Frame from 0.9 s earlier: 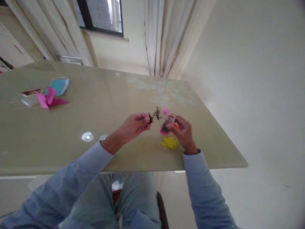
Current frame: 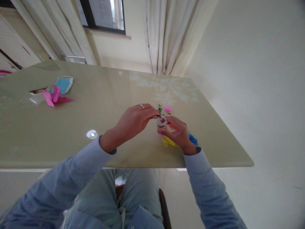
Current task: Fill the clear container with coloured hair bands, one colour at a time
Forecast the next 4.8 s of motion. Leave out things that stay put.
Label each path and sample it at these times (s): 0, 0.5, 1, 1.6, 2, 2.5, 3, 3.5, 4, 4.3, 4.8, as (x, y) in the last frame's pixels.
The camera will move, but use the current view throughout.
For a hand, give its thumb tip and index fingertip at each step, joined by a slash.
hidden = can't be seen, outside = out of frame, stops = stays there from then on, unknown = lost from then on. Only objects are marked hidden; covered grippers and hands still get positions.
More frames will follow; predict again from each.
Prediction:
bunch of black hair bands: (160, 116) (162, 123) (162, 121) hidden hidden hidden hidden hidden hidden hidden hidden
left hand: (154, 115)/(159, 117) (158, 119)/(161, 127) (158, 117)/(160, 123) (160, 115)/(166, 119) (164, 115)/(169, 117) (163, 113)/(162, 113) (167, 112)/(164, 115) (162, 112)/(160, 112) (160, 115)/(163, 109) (159, 120)/(158, 108) (160, 133)/(160, 117)
right hand: (157, 130)/(160, 119) (156, 132)/(159, 122) (157, 132)/(159, 120) (157, 131)/(160, 121) (158, 130)/(160, 120) (158, 129)/(160, 119) (158, 130)/(160, 120) (157, 130)/(159, 119) (158, 129)/(160, 119) (158, 129)/(160, 120) (164, 128)/(161, 117)

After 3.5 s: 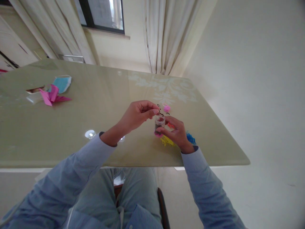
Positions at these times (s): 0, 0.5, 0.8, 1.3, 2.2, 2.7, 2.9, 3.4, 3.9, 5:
small clear container: (160, 125) (160, 125) (160, 125) (161, 122) (138, 111) stops
left hand: (161, 111)/(159, 111) (159, 115)/(161, 108) (158, 119)/(157, 108) (159, 133)/(159, 117) (139, 117)/(138, 110) stops
right hand: (156, 129)/(158, 119) (157, 129)/(159, 119) (157, 129)/(159, 119) (163, 127)/(160, 117) (165, 118)/(162, 115) (171, 116)/(167, 110) (173, 115)/(170, 115) (170, 112)/(170, 115) (162, 113)/(162, 115) (159, 110)/(158, 112)

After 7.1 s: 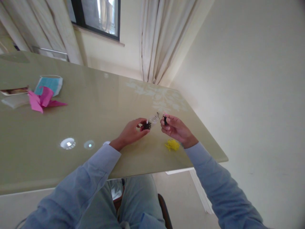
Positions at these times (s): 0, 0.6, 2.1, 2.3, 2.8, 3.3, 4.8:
small clear container: (149, 123) (148, 126) (154, 126) (158, 125) (175, 117) (181, 115) (180, 116)
left hand: (149, 130)/(148, 122) (148, 132)/(148, 124) (153, 135)/(152, 125) (153, 134)/(151, 124) (151, 123)/(151, 118) (155, 115)/(157, 115) (155, 115)/(157, 116)
right hand: (166, 120)/(164, 120) (161, 119)/(161, 120) (152, 133)/(150, 122) (156, 128)/(156, 120) (174, 116)/(174, 114) (183, 114)/(182, 113) (182, 114)/(180, 113)

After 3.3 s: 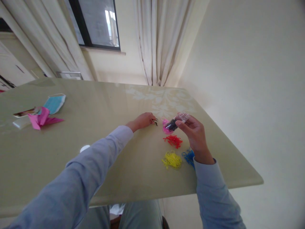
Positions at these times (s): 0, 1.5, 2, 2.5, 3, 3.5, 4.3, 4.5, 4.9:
small clear container: (176, 122) (175, 123) (175, 123) (175, 123) (174, 123) (175, 123) (161, 134) (157, 138) (151, 145)
bunch of black hair bands: (155, 122) (155, 121) (155, 121) (155, 121) (157, 119) (154, 117) (133, 143) (131, 141) (139, 137)
left hand: (152, 122)/(156, 122) (152, 122)/(156, 122) (153, 122)/(154, 125) (152, 121)/(154, 123) (155, 119)/(156, 121) (151, 118)/(155, 116) (136, 141)/(136, 137) (134, 142)/(134, 140) (143, 137)/(141, 137)
right hand: (177, 121)/(177, 119) (176, 121)/(176, 119) (176, 120)/(176, 119) (176, 120)/(176, 118) (175, 120)/(175, 118) (176, 120)/(175, 119) (159, 134)/(160, 130) (154, 140)/(156, 132) (148, 152)/(147, 140)

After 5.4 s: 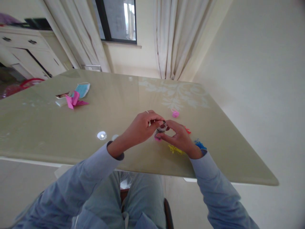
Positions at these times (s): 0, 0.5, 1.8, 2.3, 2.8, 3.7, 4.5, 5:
small clear container: (161, 129) (161, 129) (139, 115) (140, 117) (134, 112) (136, 115) (135, 117) (133, 117)
left hand: (161, 123)/(166, 124) (160, 124)/(165, 123) (141, 122)/(146, 112) (142, 125)/(142, 116) (137, 119)/(137, 112) (138, 123)/(137, 116) (137, 125)/(136, 116) (136, 125)/(135, 117)
right hand: (157, 136)/(159, 129) (157, 136)/(157, 126) (169, 122)/(166, 117) (166, 122)/(165, 118) (167, 121)/(167, 118) (198, 135)/(197, 131) (199, 147)/(196, 143) (202, 146)/(198, 144)

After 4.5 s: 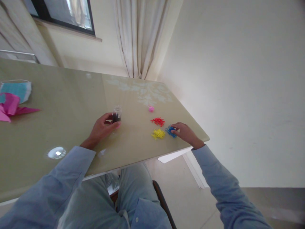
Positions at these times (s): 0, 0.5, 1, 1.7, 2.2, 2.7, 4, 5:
small clear container: (117, 116) (116, 117) (116, 117) (120, 127) (121, 126) (121, 127) (119, 125) (120, 128)
bunch of blue hair bands: (173, 130) (173, 130) (179, 122) (135, 124) (129, 116) (125, 120) (117, 124) (120, 127)
left hand: (121, 123)/(117, 116) (121, 124)/(117, 116) (121, 124)/(117, 117) (120, 134)/(120, 123) (120, 133)/(120, 123) (120, 134)/(121, 124) (121, 134)/(123, 127) (122, 136)/(124, 126)
right hand: (172, 130)/(169, 128) (173, 129)/(171, 128) (178, 122)/(177, 120) (137, 123)/(135, 120) (129, 118)/(129, 113) (127, 119)/(128, 122) (115, 122)/(115, 121) (122, 132)/(120, 127)

